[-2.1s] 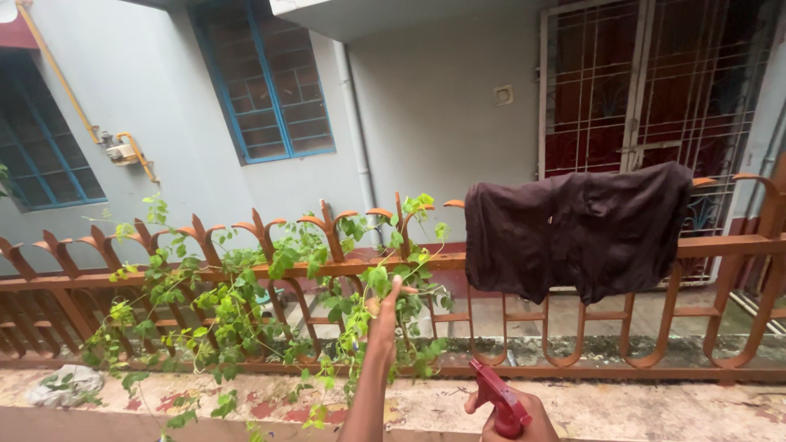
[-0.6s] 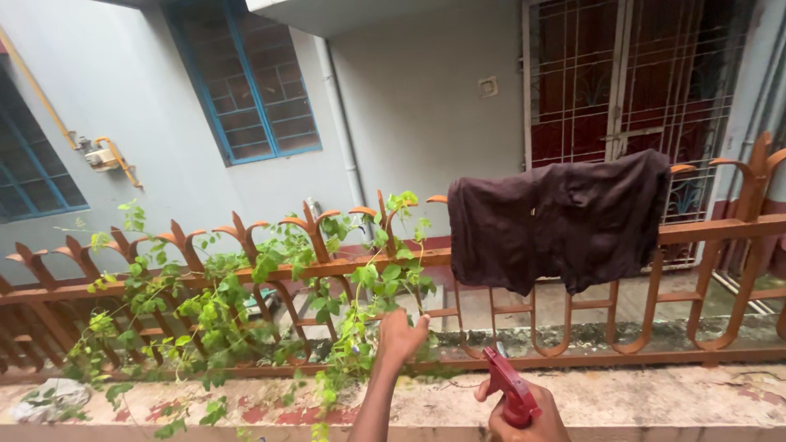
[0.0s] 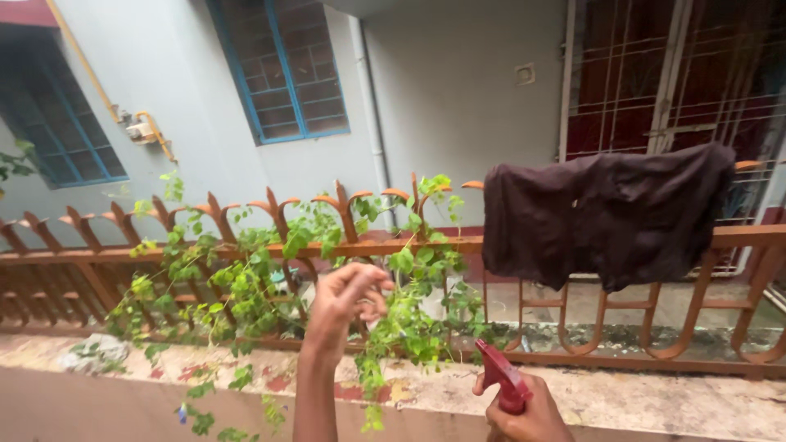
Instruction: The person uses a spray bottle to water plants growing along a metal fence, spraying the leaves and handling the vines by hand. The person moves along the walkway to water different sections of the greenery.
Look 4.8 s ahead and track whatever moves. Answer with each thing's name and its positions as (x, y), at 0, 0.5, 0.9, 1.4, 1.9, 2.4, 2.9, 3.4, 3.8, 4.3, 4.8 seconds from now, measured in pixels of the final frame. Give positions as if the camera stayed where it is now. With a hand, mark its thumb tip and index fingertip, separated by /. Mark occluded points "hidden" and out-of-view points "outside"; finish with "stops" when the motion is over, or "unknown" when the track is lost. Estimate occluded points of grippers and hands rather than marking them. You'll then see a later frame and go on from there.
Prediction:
spray bottle with red trigger head: (511, 393) (487, 409) (493, 414) (477, 416) (461, 409) (480, 410) (451, 410) (454, 391) (483, 395) (470, 390) (434, 403)
leafy green vine branch: (411, 313) (411, 313) (415, 318) (400, 314) (386, 286) (403, 251) (385, 255) (388, 257) (396, 252) (399, 248) (366, 253)
left hand: (369, 274)/(379, 280) (403, 374)/(371, 326) (414, 386)/(399, 360) (384, 354)/(380, 362) (355, 310)/(353, 331) (358, 253)/(367, 269) (328, 259)/(340, 265) (325, 267)/(331, 267) (331, 257)/(343, 263) (334, 250)/(346, 250) (320, 243)/(333, 250)
right hand: (491, 410)/(480, 388) (476, 434)/(468, 421) (484, 433)/(475, 426) (464, 440)/(451, 424) (442, 431)/(431, 419) (458, 404)/(448, 392) (432, 388)/(421, 370) (431, 372)/(424, 363) (457, 375)/(450, 366) (446, 373)/(439, 355) (407, 389)/(401, 378)

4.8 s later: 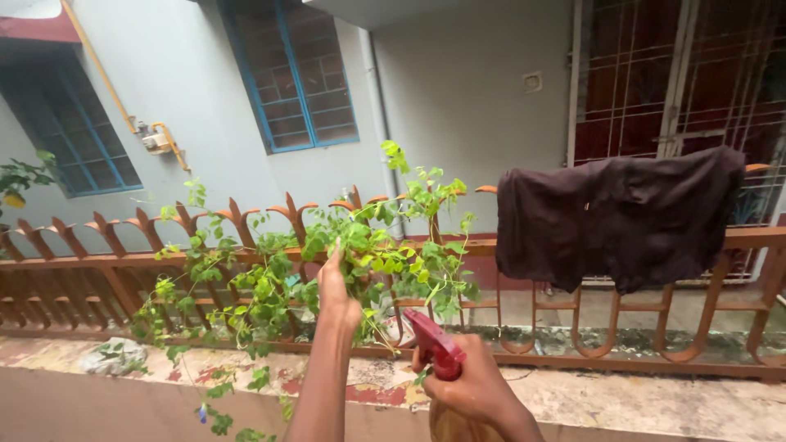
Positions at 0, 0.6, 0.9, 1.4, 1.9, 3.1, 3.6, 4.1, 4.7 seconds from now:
spray bottle with red trigger head: (453, 393) (455, 394) (466, 393) (469, 380) (470, 379) (483, 374) (510, 369) (502, 383) (490, 398)
leafy green vine branch: (387, 248) (396, 256) (411, 267) (412, 268) (414, 273) (411, 264) (380, 259) (377, 263) (449, 290)
left hand: (340, 241)/(353, 247) (344, 251)/(356, 264) (363, 265)/(371, 276) (372, 278)/(380, 288) (382, 282)/(368, 277) (384, 272)/(379, 270) (335, 258)/(332, 258) (328, 265)/(328, 268) (419, 308)/(418, 312)
right hand: (427, 379)/(421, 368) (436, 418)/(434, 408) (448, 413)/(442, 404) (450, 402)/(446, 391) (456, 399)/(446, 381) (465, 388)/(463, 371) (494, 382)/(492, 367) (490, 406)/(482, 392) (469, 408)/(459, 398)

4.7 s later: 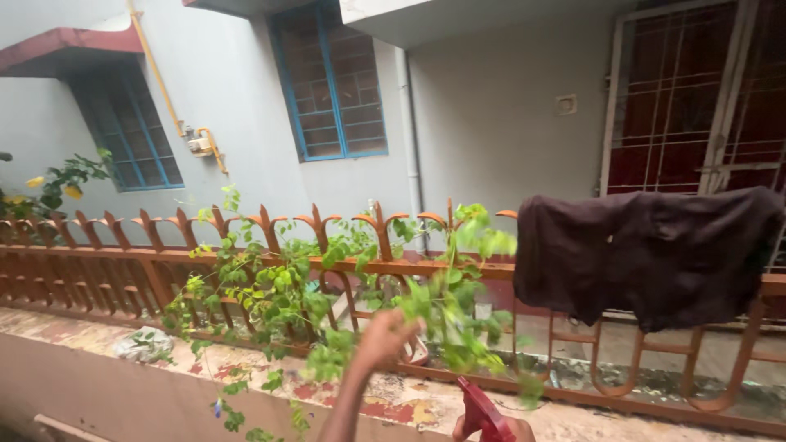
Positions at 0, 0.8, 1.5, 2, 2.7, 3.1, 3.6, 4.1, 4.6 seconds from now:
spray bottle with red trigger head: (489, 421) (391, 370) (388, 386) (400, 396) (406, 386) (397, 365) (394, 343) (397, 334) (404, 331)
left hand: (422, 324)/(421, 327) (374, 302)/(376, 299) (376, 259)/(386, 275) (368, 261)/(383, 275) (355, 261)/(375, 284) (360, 260)/(385, 291) (360, 259)/(385, 291) (362, 262)/(382, 291) (370, 258)/(382, 267)
right hand: (466, 429)/(456, 419) (378, 347)/(395, 357) (377, 341)/(389, 347) (391, 344)/(406, 354) (396, 341)/(407, 350) (383, 329)/(390, 328) (381, 308)/(384, 307) (385, 296)/(394, 304) (389, 290)/(402, 296)

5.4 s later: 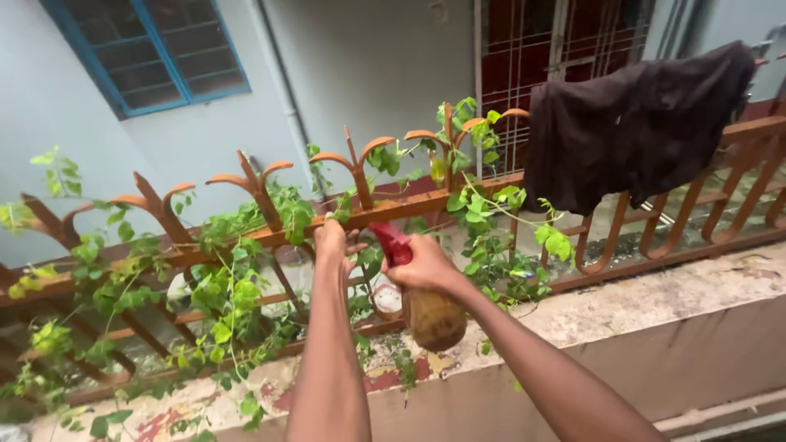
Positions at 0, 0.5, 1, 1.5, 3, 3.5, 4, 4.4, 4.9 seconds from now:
spray bottle with red trigger head: (426, 301) (427, 310) (445, 316) (418, 335) (451, 309) (508, 315) (594, 309) (601, 307) (741, 278)
left hand: (329, 214)/(347, 219) (327, 214)/(350, 227) (334, 263)/(343, 266) (337, 266)/(341, 271) (289, 269)/(258, 260) (420, 200)/(409, 198) (486, 188)/(478, 185) (507, 161)/(491, 167) outside
right hand: (385, 270)/(389, 267) (391, 278)/(401, 280) (427, 275)/(433, 281) (386, 295)/(393, 295) (421, 260)/(433, 263) (474, 255)/(483, 259) (537, 267)/(523, 256) (550, 264)/(546, 251) (726, 214)/(742, 190)

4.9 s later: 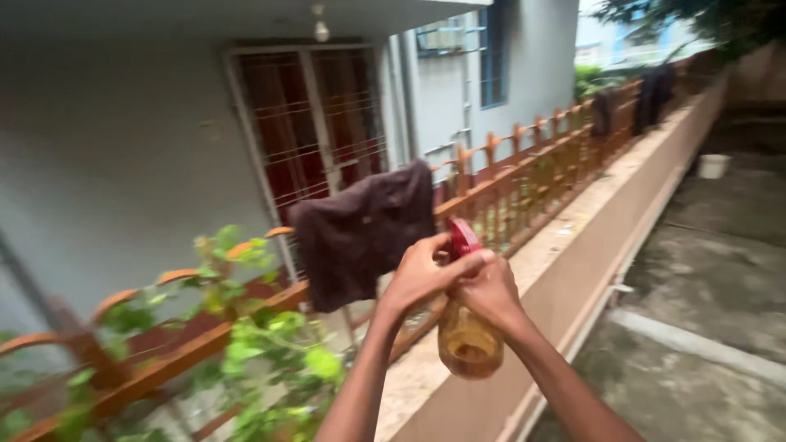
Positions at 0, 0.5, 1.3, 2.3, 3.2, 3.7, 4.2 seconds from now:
spray bottle with red trigger head: (469, 319) (620, 247) (642, 173) (732, 140) (778, 124) (759, 125) (785, 115)
left hand: (475, 252)/(466, 253) (652, 170)/(635, 181) (652, 108)/(641, 121) (774, 78)/(745, 99) outside/(774, 85) outside/(763, 93) outside
right hand: (446, 277)/(449, 257) (607, 211)/(610, 184) (746, 183)/(767, 175) (773, 124)/outside (765, 102)/(770, 98) (748, 105)/(753, 99) (776, 92)/(777, 91)

